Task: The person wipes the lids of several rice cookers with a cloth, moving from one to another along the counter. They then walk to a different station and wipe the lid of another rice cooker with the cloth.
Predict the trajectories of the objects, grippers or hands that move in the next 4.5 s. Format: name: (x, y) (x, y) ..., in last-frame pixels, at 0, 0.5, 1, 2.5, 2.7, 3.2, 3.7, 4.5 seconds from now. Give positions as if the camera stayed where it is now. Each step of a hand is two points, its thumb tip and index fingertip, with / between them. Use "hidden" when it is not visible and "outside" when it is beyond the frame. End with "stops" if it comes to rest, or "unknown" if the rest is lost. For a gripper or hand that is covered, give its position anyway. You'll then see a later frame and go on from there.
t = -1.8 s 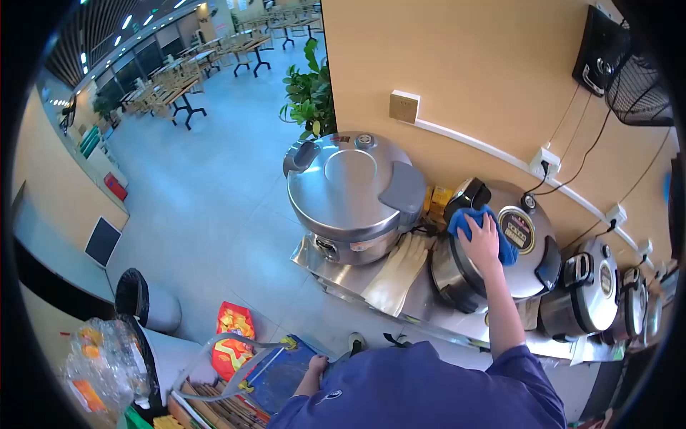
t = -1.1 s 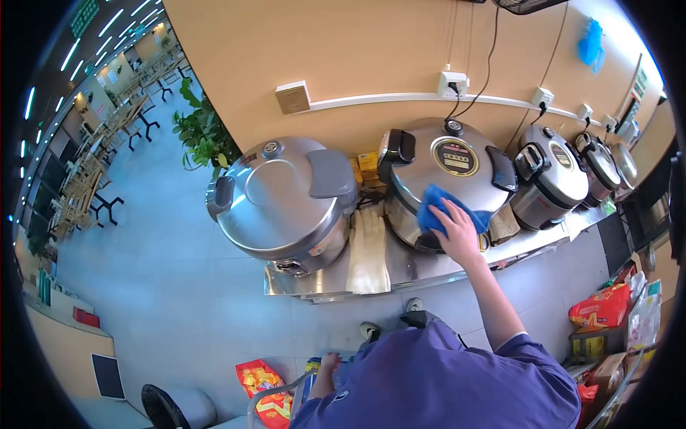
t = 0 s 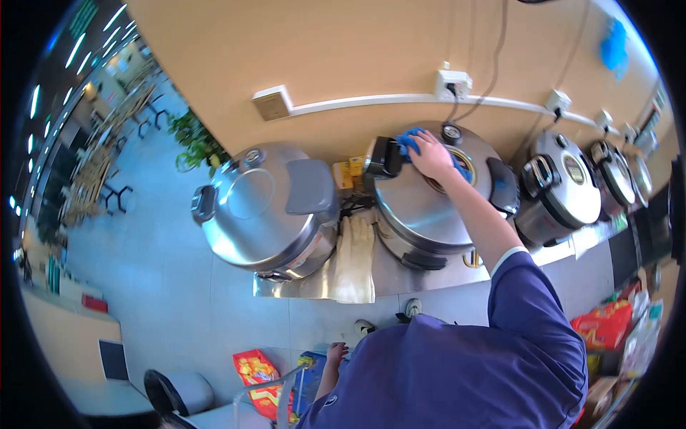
blue cloth: (424, 150) (420, 137) (446, 212) (408, 130) (411, 132) (442, 201) (447, 236) (464, 155)
left hand: (342, 341)/(344, 341) (345, 346)/(346, 347) (385, 266)/(385, 263) (426, 191)/(416, 177) (426, 190)/(414, 175) (416, 193)/(402, 177) (421, 185)/(409, 169) (431, 192)/(422, 180)
right hand: (410, 149)/(413, 136) (406, 140)/(413, 129) (425, 223)/(429, 202) (403, 132)/(407, 119) (403, 139)/(406, 124) (411, 216)/(404, 195) (435, 248)/(431, 230) (463, 160)/(470, 143)

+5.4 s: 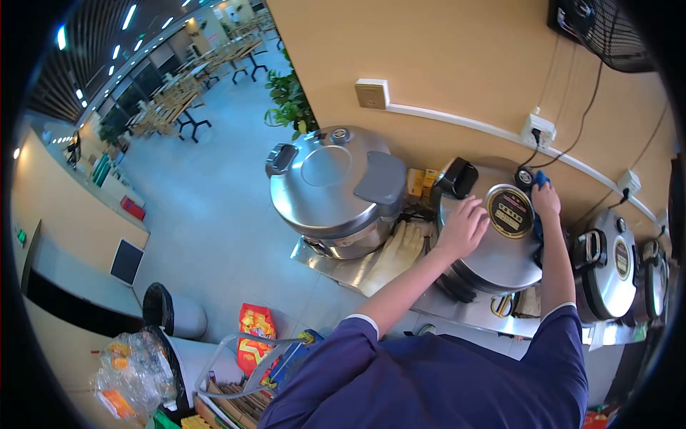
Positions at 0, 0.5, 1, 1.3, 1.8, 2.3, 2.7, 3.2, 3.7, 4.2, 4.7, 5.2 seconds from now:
blue cloth: (542, 182) (519, 238) (527, 236) (535, 206) (542, 207) (550, 231) (546, 262) (516, 294) (485, 305) (480, 299) (435, 280) (416, 217)
left hand: (486, 221)/(483, 212) (489, 222)/(486, 213) (488, 222)/(486, 214) (486, 220)/(484, 212) (486, 220)/(482, 212) (486, 220)/(484, 212) (491, 223)/(487, 215) (491, 226)/(489, 217) (489, 222)/(486, 214) (480, 214)/(479, 209) (348, 306)/(351, 306) (322, 368)/(325, 369)
right hand: (536, 184)/(544, 187) (501, 248)/(509, 231) (517, 240)/(530, 231) (533, 206)/(545, 201) (548, 183)/(551, 192) (559, 221)/(563, 224) (534, 273)/(554, 255) (499, 298)/(521, 289) (506, 297)/(495, 285) (493, 296)/(486, 285) (447, 278)/(441, 270) (422, 233)/(415, 218)

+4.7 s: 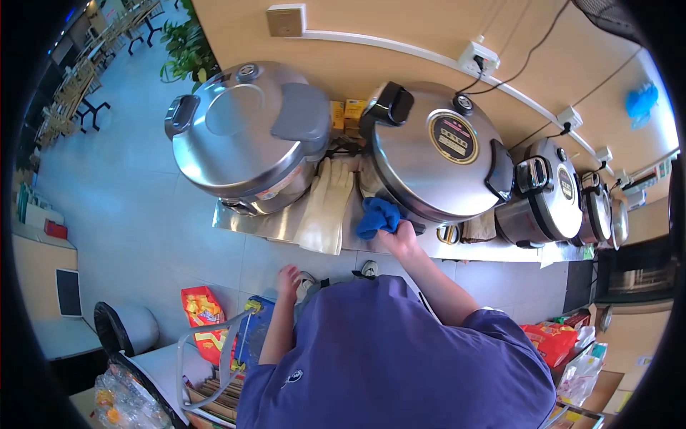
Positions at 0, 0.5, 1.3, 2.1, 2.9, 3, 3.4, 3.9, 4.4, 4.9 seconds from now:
blue cloth: (378, 218) (355, 149) (334, 224) (235, 145) (241, 143) (239, 145) (214, 151) (187, 136) (192, 140) (224, 87)
left hand: (288, 265)/(290, 264) (283, 336)/(285, 336) (269, 343)/(271, 344) (255, 312)/(258, 315) (166, 180)/(166, 177) (157, 148)/(157, 144) (178, 80)/(175, 75) (190, 81)/(188, 81) (190, 81)/(188, 83) (186, 79)/(183, 84)
right hand: (390, 213)/(382, 206) (365, 167)/(354, 151) (333, 212)/(332, 209) (222, 176)/(219, 156) (226, 178)/(220, 158) (224, 179)/(217, 158) (198, 181)/(196, 158) (169, 159)/(170, 140) (179, 163)/(182, 141) (205, 95)/(214, 80)

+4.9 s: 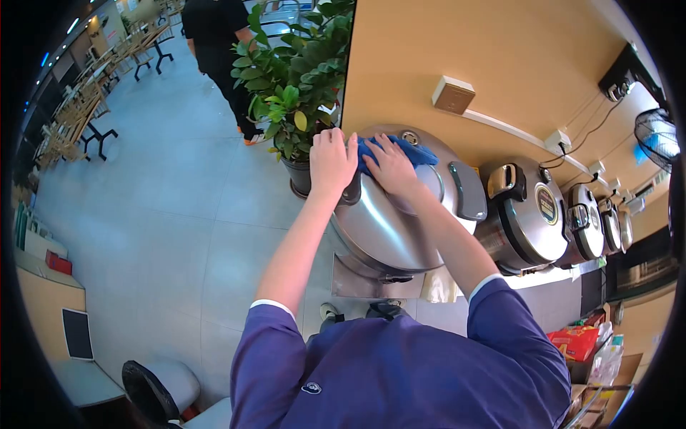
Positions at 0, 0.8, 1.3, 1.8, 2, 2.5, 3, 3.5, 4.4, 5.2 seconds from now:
blue cloth: (392, 154) (393, 160) (403, 233) (390, 158) (384, 139) (389, 143) (414, 235) (422, 208) (433, 205) (447, 210)
left hand: (354, 137)/(341, 140) (354, 136)/(337, 138) (351, 136)/(338, 141) (349, 135)/(337, 142) (350, 135)/(337, 140) (346, 139)/(334, 142) (343, 144)/(335, 149) stops
right hand: (366, 159)/(369, 141) (353, 171)/(353, 159) (378, 256)/(375, 231) (367, 163)/(368, 145) (358, 137)/(363, 123) (356, 149)/(360, 137) (389, 260)/(386, 241) (404, 218)/(405, 200) (409, 217)/(408, 202) (427, 215)/(432, 199)

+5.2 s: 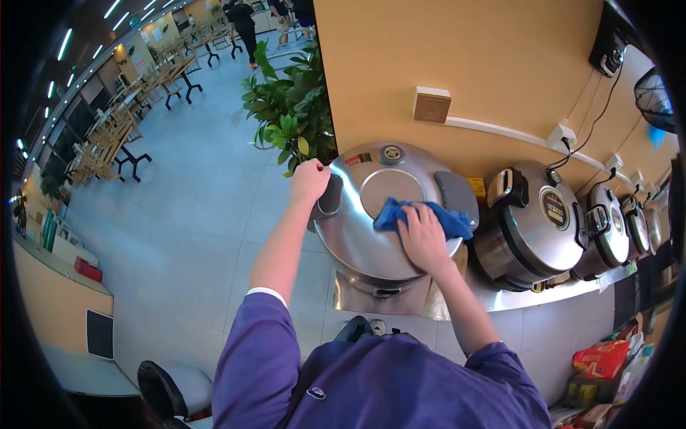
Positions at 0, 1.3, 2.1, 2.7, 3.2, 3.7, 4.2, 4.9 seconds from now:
blue cloth: (422, 219) (417, 150) (417, 207) (415, 252) (435, 210) (440, 167) (428, 153) (445, 187)
right hand: (401, 224)/(406, 209) (405, 142)/(415, 135) (398, 227)/(399, 206) (397, 276)/(397, 258) (419, 219)/(420, 205) (424, 162)/(424, 153) (429, 147)/(437, 147) (433, 198)/(436, 185)

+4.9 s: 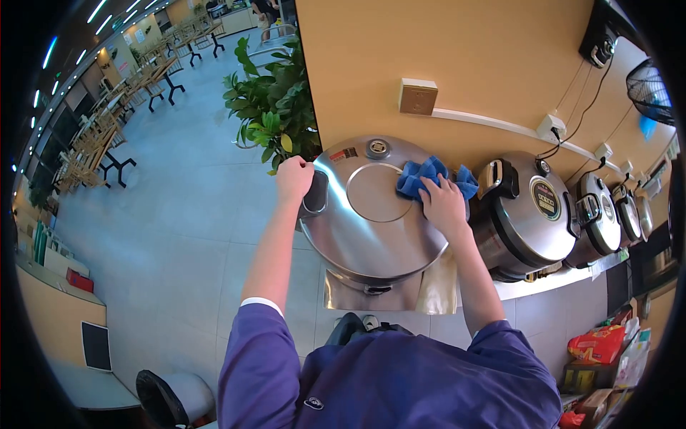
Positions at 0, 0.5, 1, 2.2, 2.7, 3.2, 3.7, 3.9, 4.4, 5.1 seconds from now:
blue cloth: (434, 180) (436, 226) (444, 213) (430, 162) (444, 194) (451, 226) (422, 272) (412, 278) (409, 263) (397, 287)
right hand: (422, 192)/(424, 179) (428, 246)/(429, 229) (447, 221)/(457, 204) (434, 155)/(439, 155) (440, 195)/(444, 182) (456, 238)/(465, 221) (425, 270)/(414, 264) (419, 270)/(413, 266) (405, 278)/(419, 264) (410, 281)/(390, 277)

